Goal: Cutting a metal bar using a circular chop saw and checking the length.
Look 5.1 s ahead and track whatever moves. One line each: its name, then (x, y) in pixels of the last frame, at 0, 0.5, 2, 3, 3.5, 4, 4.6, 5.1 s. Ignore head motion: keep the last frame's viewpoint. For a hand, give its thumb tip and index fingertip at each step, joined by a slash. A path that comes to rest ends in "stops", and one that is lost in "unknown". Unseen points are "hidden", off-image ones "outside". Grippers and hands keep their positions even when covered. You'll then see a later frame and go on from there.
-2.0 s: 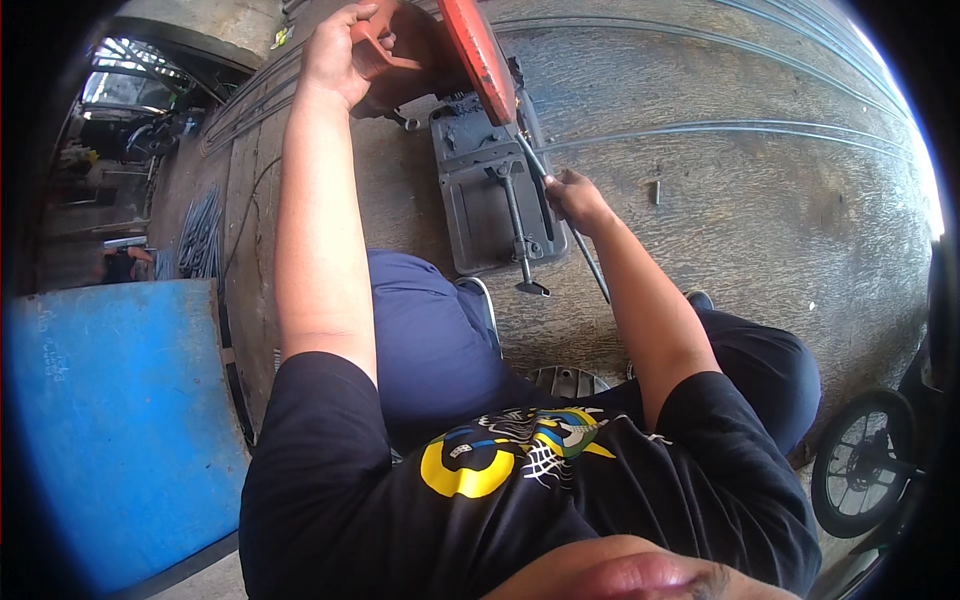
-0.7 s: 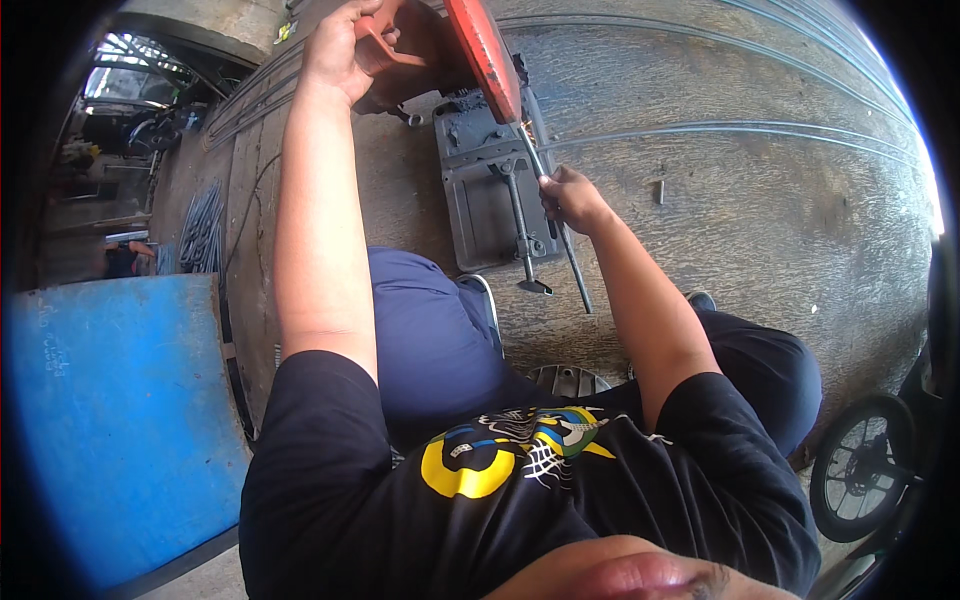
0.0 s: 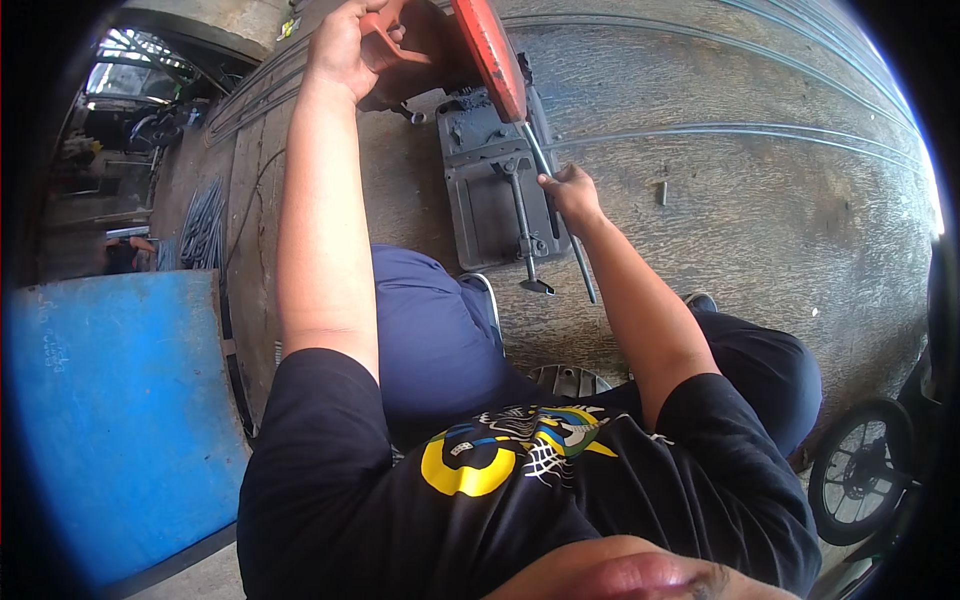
short metal bar: (562, 206) (563, 204) (551, 205) (631, 115) (619, 107) stops
left hand: outside/(400, 7) outside/(402, 6) outside/(400, 5) outside/(402, 4) outside stops
right hand: (539, 178)/(555, 183) (539, 178)/(556, 183) (544, 176)/(544, 187) (581, 109)/(590, 111) (568, 108)/(577, 109) stops

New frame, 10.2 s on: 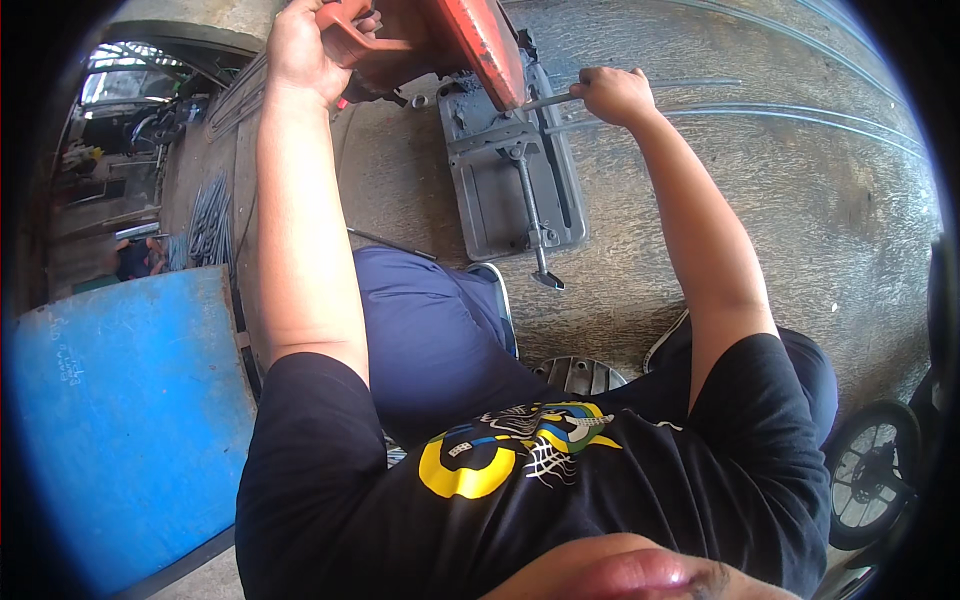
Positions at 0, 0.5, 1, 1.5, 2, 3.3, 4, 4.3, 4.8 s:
short metal bar: (631, 87) (632, 87) (632, 88) (632, 90) (633, 90) (634, 87) (648, 88) (626, 93) (597, 148)
red circular chop saw: (449, 45) (449, 45) (449, 45) (449, 45) (448, 44) (449, 45) (441, 38) (435, 36) (113, 428)

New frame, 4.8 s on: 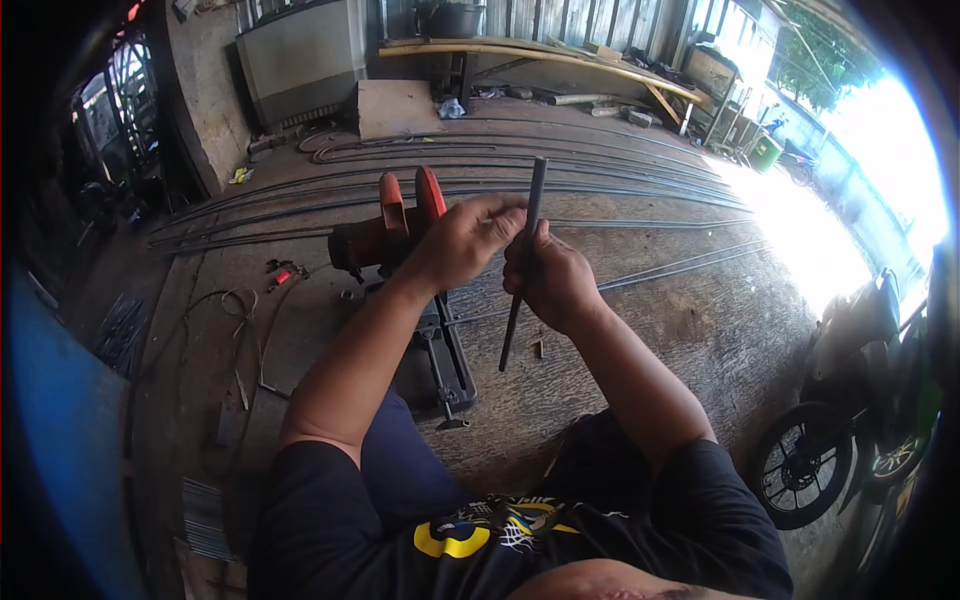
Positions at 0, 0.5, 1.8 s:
short metal bar: (523, 261) (478, 258) (472, 227)
left hand: (517, 215)/(526, 212) (494, 219)/(481, 222) (268, 195)/(397, 109)
right hand: (542, 222)/(517, 245) (476, 282)/(469, 287) (515, 239)/(513, 253)

